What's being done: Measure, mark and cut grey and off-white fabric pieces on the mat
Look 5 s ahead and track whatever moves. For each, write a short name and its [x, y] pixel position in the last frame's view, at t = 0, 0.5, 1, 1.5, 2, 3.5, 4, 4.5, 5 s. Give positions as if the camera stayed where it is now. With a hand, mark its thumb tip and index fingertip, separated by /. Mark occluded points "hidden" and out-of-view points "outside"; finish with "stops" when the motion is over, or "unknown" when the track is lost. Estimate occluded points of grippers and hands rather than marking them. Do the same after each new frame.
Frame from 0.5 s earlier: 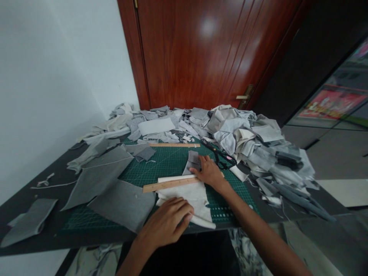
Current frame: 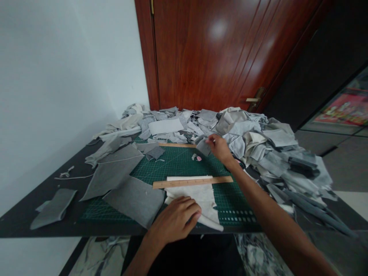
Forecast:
off-white fabric piece: [193, 195] [192, 197] [187, 184] [187, 181] [189, 175] [189, 178] [189, 175] [191, 167] [189, 165]
wooden ruler: [193, 182] [190, 182] [191, 168] [192, 163] [189, 157] [190, 160] [190, 160] [192, 157] [193, 158]
wooden ruler: [182, 146] [182, 146] [182, 146] [182, 146] [182, 146] [185, 139] [192, 193] [189, 175] [199, 170]
small grey fabric scrap: [204, 146] [209, 131] stops
left hand: [199, 215]/[197, 219] [199, 217]/[197, 219] [195, 202]/[196, 205] [194, 201]/[195, 203] [196, 191]/[198, 192] [194, 204]/[198, 201] [188, 194]/[196, 193] [182, 166]/[185, 164] [183, 158]/[186, 157]
right hand: [208, 140]/[205, 139] [189, 187]/[188, 186] [188, 168]/[187, 171] [194, 165]/[189, 164] [195, 158]/[190, 160] [210, 145]/[202, 140] [212, 177]/[204, 177] [215, 170]/[211, 167] [201, 169]/[201, 167]

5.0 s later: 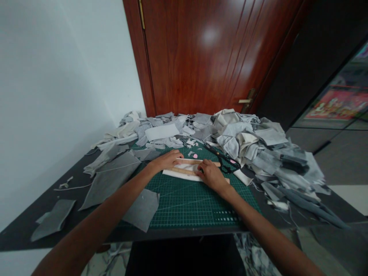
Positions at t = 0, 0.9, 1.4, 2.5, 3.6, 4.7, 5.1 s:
off-white fabric piece: [185, 169] [182, 172] [183, 179] [184, 181] [184, 182] [186, 182] [188, 184]
wooden ruler: [194, 173] [191, 181] [197, 197] [196, 203] [199, 212] stops
left hand: [179, 162]/[183, 161] [183, 163]/[187, 162] [183, 164]/[186, 163] [185, 157]/[187, 157] [185, 157]/[188, 157] [182, 159]/[186, 160] [189, 156]/[190, 155]
right hand: [197, 172]/[197, 170] [181, 181]/[179, 181] [183, 196]/[179, 196] [185, 200]/[179, 201] [188, 208]/[180, 209] [189, 211]/[184, 210] [189, 212]/[186, 215]

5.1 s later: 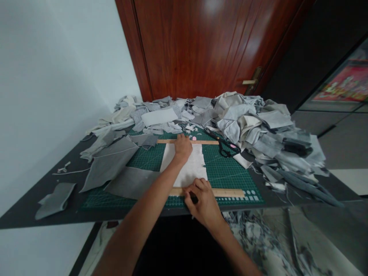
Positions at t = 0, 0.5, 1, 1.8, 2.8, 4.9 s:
right hand: [187, 194]/[184, 196] [187, 193]/[184, 196] [187, 193]/[184, 195] [191, 187]/[186, 187] [192, 133]/[189, 128] [185, 140]/[184, 140]

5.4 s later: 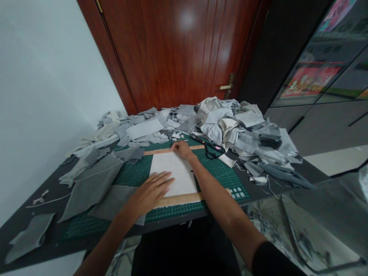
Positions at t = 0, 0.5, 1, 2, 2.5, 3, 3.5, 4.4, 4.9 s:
left hand: [168, 190]/[175, 181] [177, 180]/[184, 176] [183, 188]/[190, 177] [178, 184]/[186, 180] [168, 156]/[173, 151] [168, 157]/[173, 152] stops

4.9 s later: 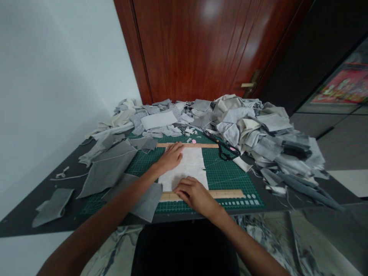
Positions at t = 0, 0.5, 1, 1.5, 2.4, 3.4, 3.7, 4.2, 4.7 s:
black tailor's scissors: [221, 144] [221, 144] [222, 142] [221, 144] [229, 143] [239, 161] [214, 187] [199, 194] [199, 192]
left hand: [181, 154]/[185, 146] [171, 189]/[180, 180] [172, 194]/[174, 198] [171, 194]/[174, 198] [172, 194]/[175, 197] [170, 193]/[172, 195] [166, 190]/[172, 191] [165, 184]/[172, 181] [164, 183]/[172, 180]
right hand: [175, 193]/[174, 196] [175, 194]/[173, 194] [222, 151]/[221, 150] [219, 147]/[221, 143] [230, 147]/[231, 142] [236, 165]/[234, 164] [214, 192]/[210, 189] [199, 198]/[193, 192] [203, 187]/[196, 175]

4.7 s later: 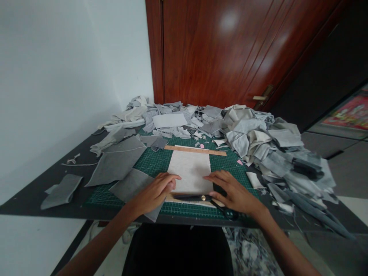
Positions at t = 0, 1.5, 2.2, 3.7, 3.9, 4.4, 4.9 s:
off-white fabric piece: [190, 172] [190, 181] [191, 189] [187, 185] stops
wooden ruler: [195, 150] [193, 164] [198, 148] [201, 143] [208, 154] [208, 172] [197, 175]
left hand: [172, 183]/[179, 180] [172, 181]/[177, 187] [186, 181]/[189, 184] [190, 173]/[196, 175] [185, 165]/[195, 166] [185, 157]/[190, 161] [183, 163]/[191, 159]
right hand: [210, 192]/[203, 179] [217, 168]/[213, 165] [220, 161]/[215, 159] [231, 159]/[222, 164] [241, 163]/[233, 165] [234, 176]/[230, 175] [221, 183]/[215, 173]

